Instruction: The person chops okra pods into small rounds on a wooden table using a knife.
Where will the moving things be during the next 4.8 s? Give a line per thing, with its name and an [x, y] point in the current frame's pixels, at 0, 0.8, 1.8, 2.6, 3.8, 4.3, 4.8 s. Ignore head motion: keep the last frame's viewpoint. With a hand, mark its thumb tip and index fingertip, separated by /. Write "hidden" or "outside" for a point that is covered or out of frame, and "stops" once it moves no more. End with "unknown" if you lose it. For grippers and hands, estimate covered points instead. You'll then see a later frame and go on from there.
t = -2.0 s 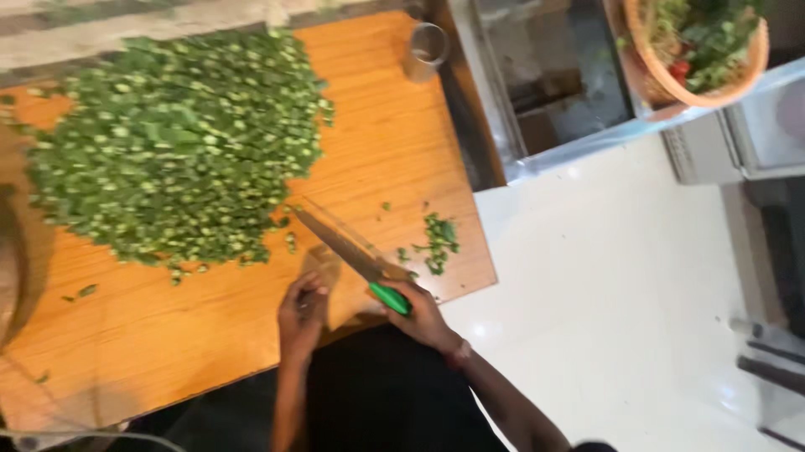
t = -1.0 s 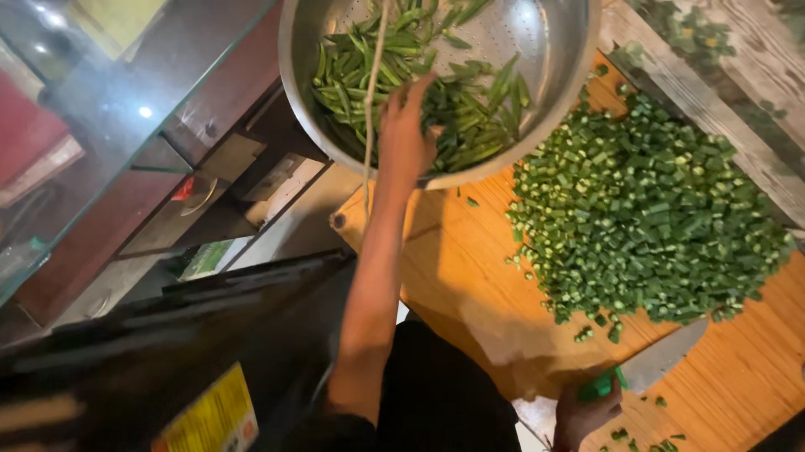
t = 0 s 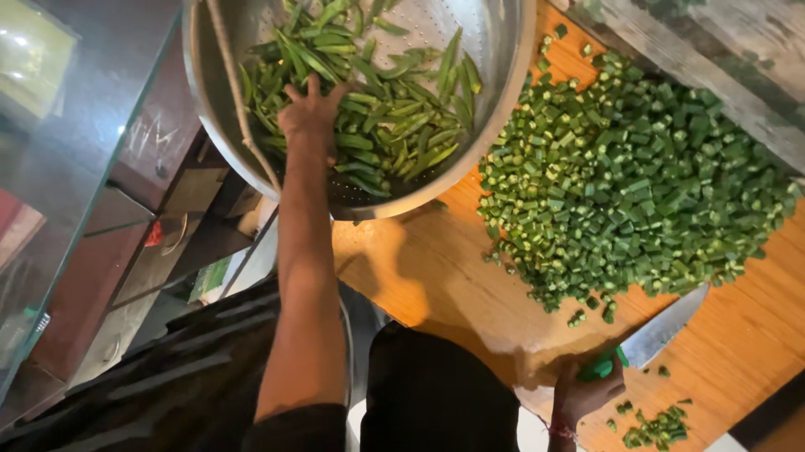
green-handled knife: [645, 340] [637, 345] [661, 364] outside outside [613, 442] [605, 436]
handful of whole okra pods: hidden hidden [384, 90] outside outside stops
long straight okra pod: hidden hidden hidden hidden [657, 419] [574, 388] [573, 382]
left hand: [330, 163]/[349, 83] [320, 138]/[353, 77] [407, 117]/[364, 58] [709, 358]/[760, 337] [649, 407]/[669, 406] [573, 398]/[606, 390] [579, 396]/[597, 392]
right hand: [576, 362]/[616, 356] [572, 365]/[609, 364] [607, 399]/[642, 391] outside outside outside outside

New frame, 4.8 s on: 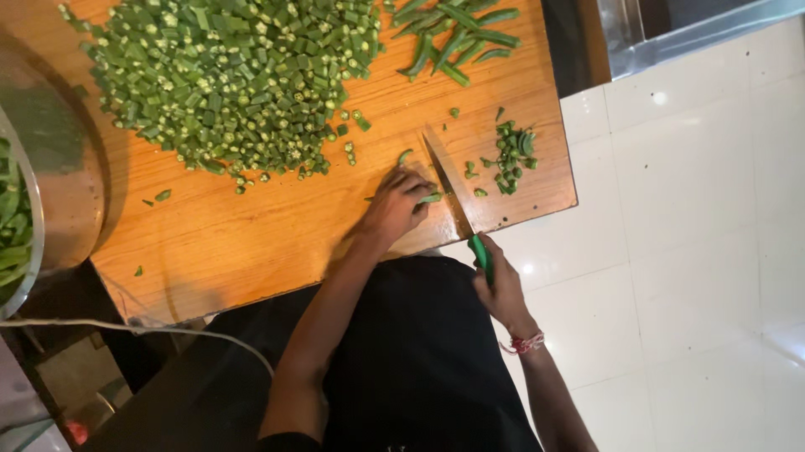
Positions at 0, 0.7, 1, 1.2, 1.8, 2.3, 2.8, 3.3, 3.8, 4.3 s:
green-handled knife: [459, 211] [439, 209] [444, 202] [462, 201] [467, 212] [475, 218] [468, 225] [415, 187] [447, 192] [430, 174]
long straight okra pod: [413, 200] [407, 200] [405, 204] [407, 212] [405, 211] [405, 205] [395, 213] [354, 190] [398, 185] [399, 193]
curved okra pod: [402, 163] [396, 163] [399, 166] [402, 173] [405, 174] [404, 169] [404, 169] [414, 164] [468, 149] [468, 149]
left hand: [425, 205]/[431, 188] [424, 204]/[427, 193] [421, 209]/[427, 194] [414, 200]/[424, 188] [408, 187]/[417, 174] [403, 209]/[410, 199] [398, 219]/[397, 205] [360, 193]/[353, 186] [393, 195]/[385, 187] [398, 201]/[391, 192]
right hand: [481, 272]/[484, 232] [451, 270]/[457, 237] [454, 263]/[462, 224] [471, 268]/[480, 228] [480, 275]/[487, 235] [485, 280]/[493, 241] [481, 287]/[487, 248] [432, 247]/[436, 205] [456, 256]/[463, 216] [440, 235]/[447, 199]

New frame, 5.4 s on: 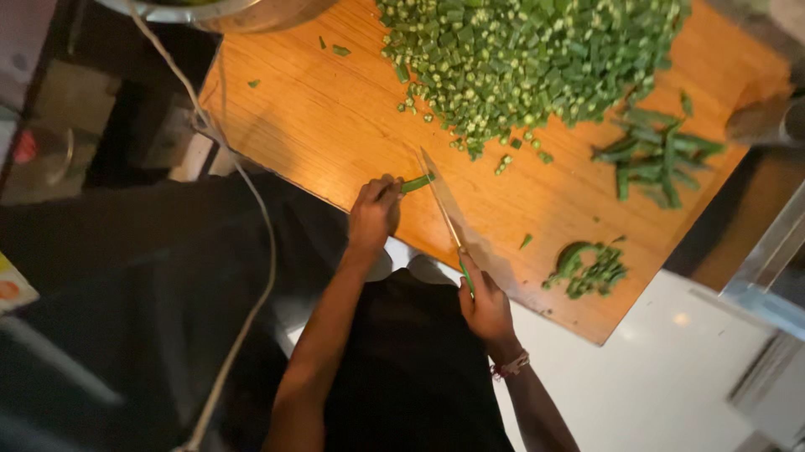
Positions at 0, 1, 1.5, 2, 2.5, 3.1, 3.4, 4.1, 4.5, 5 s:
green-handled knife: [449, 226] [418, 186] [404, 185] [397, 186] [432, 174] [448, 160] [440, 138] [437, 156] [463, 159] [448, 162]
long straight okra pod: [410, 186] [405, 175] [399, 176] [397, 174] [410, 163] [413, 162] [411, 160] [411, 162] [433, 152] [450, 138]
left hand: [401, 194]/[402, 182] [396, 187]/[394, 190] [393, 194]/[395, 188] [390, 198]/[393, 188] [414, 175]/[408, 156] [417, 176]/[409, 161] [416, 181]/[407, 148] [422, 186]/[405, 147] [445, 166]/[423, 130] [370, 176]/[366, 168]
right hand: [463, 282]/[465, 252] [448, 243]/[439, 212] [437, 236]/[424, 205] [436, 238]/[420, 210] [456, 227]/[450, 194] [466, 216]/[465, 184] [465, 199]/[460, 164] [460, 216]/[457, 182] [479, 218]/[483, 189] [488, 206]/[466, 179]

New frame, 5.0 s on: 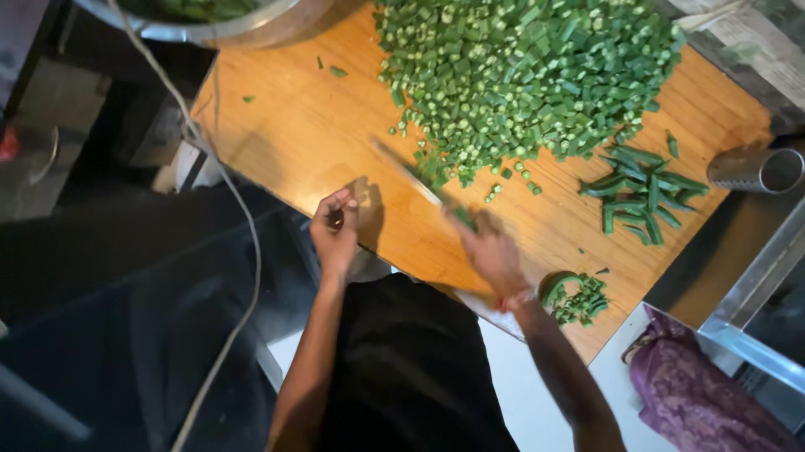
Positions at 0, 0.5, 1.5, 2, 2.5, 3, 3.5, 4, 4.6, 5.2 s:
green-handled knife: [428, 191] [490, 120] [534, 297] [523, 292] [487, 299] [475, 283] [486, 298] [474, 287] [498, 295] [438, 275]
short okra piece: hidden hidden hidden [413, 132] [462, 276] [465, 282] [451, 279] [443, 271] [439, 267] [414, 251]
left hand: [350, 202]/[347, 193] [363, 185]/[363, 180] [431, 144]/[418, 133] [419, 135]/[409, 135] [454, 277]/[456, 272] [450, 282]/[452, 279] [436, 283]/[459, 286] [438, 276]/[446, 260] [435, 273]/[436, 271] [411, 258]/[417, 252]
right hand: [465, 235]/[445, 208] [481, 190]/[498, 155] [523, 351]/[543, 328] [507, 347]/[528, 325] [461, 350]/[488, 330] [451, 334]/[476, 313] [464, 347]/[489, 328] [452, 342]/[477, 321] [468, 342]/[495, 328] [422, 333]/[443, 305]

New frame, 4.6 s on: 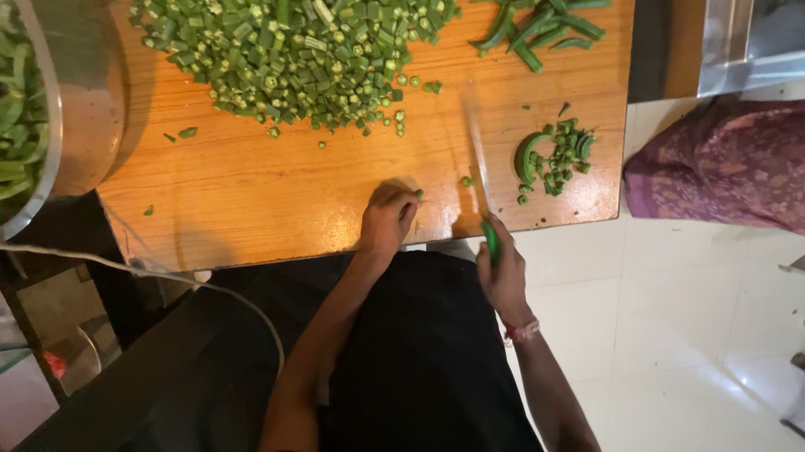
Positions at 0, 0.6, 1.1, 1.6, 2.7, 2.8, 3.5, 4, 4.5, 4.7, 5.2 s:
green-handled knife: [482, 182] [418, 203] [377, 203] [415, 206] [599, 151] [594, 149] [538, 165] [444, 192] [434, 199] [432, 201] [435, 193]
short okra piece: [415, 195] [378, 199] [364, 197] [371, 201] hidden hidden hidden hidden hidden hidden hidden
slender pointed okra pod: hidden hidden hidden hidden hidden hidden [435, 179] [417, 192] [412, 193] [412, 193] [411, 199]
small green okra pod: hidden hidden hidden hidden hidden hidden [431, 170] [409, 186] [407, 185] [405, 185] [401, 191]
left hand: [417, 203]/[414, 201] [380, 207]/[381, 199] [373, 211]/[374, 203] [379, 209]/[368, 192] [484, 71]/[490, 48] [484, 72]/[483, 64] [429, 195]/[423, 165] [413, 207]/[409, 177] [414, 202]/[411, 179] [414, 201]/[412, 181] [397, 219]/[416, 207]
right hand: [484, 243]/[496, 216] [441, 263]/[440, 227] [410, 260]/[402, 226] [441, 264]/[440, 228] [588, 215]/[610, 183] [585, 215]/[606, 185] [551, 227]/[560, 194] [472, 254]/[469, 217] [456, 260]/[456, 230] [454, 258]/[453, 230] [455, 248]/[454, 213]

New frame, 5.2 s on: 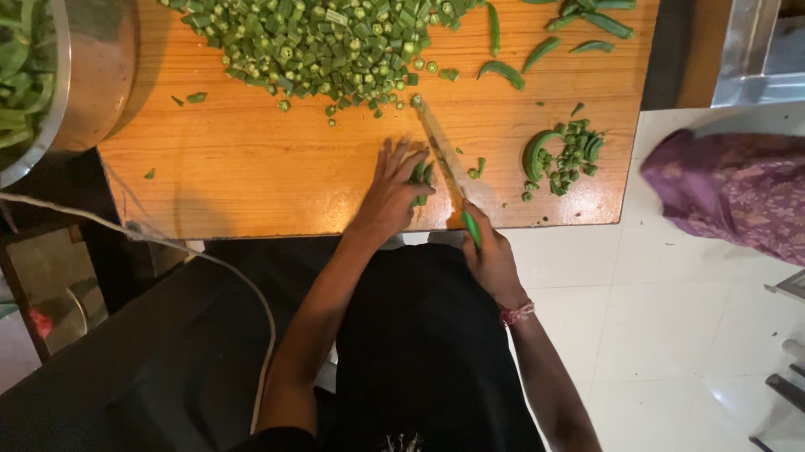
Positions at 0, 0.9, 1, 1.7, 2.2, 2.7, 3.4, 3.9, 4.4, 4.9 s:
green-handled knife: [450, 178] [457, 182] [457, 181] [465, 177] [563, 178] [563, 186] [439, 189] [502, 184] [406, 188] [385, 196]
slender pointed okra pod: [425, 183] [426, 181] [426, 181] [422, 173] [492, 146] [544, 147] stops
small green okra pod: [416, 173] [417, 167] [418, 164] [414, 164] [416, 176] [433, 163] [416, 177] [405, 180] [346, 161] [350, 162]
left hand: [409, 202]/[430, 191] [412, 176]/[407, 168] [414, 179]/[410, 170] [420, 179]/[402, 153] [482, 156]/[474, 140] [452, 166]/[448, 150] [413, 185]/[414, 172] [407, 184]/[403, 169] [348, 175]/[346, 162] [343, 170]/[347, 161]
right hand: [466, 236]/[468, 200] [473, 239]/[478, 205] [474, 240]/[479, 205] [482, 235]/[488, 202] [553, 239]/[578, 210] [550, 247]/[575, 218] [463, 250]/[462, 215] [496, 247]/[513, 217] [437, 245]/[431, 210] [420, 253]/[408, 221]

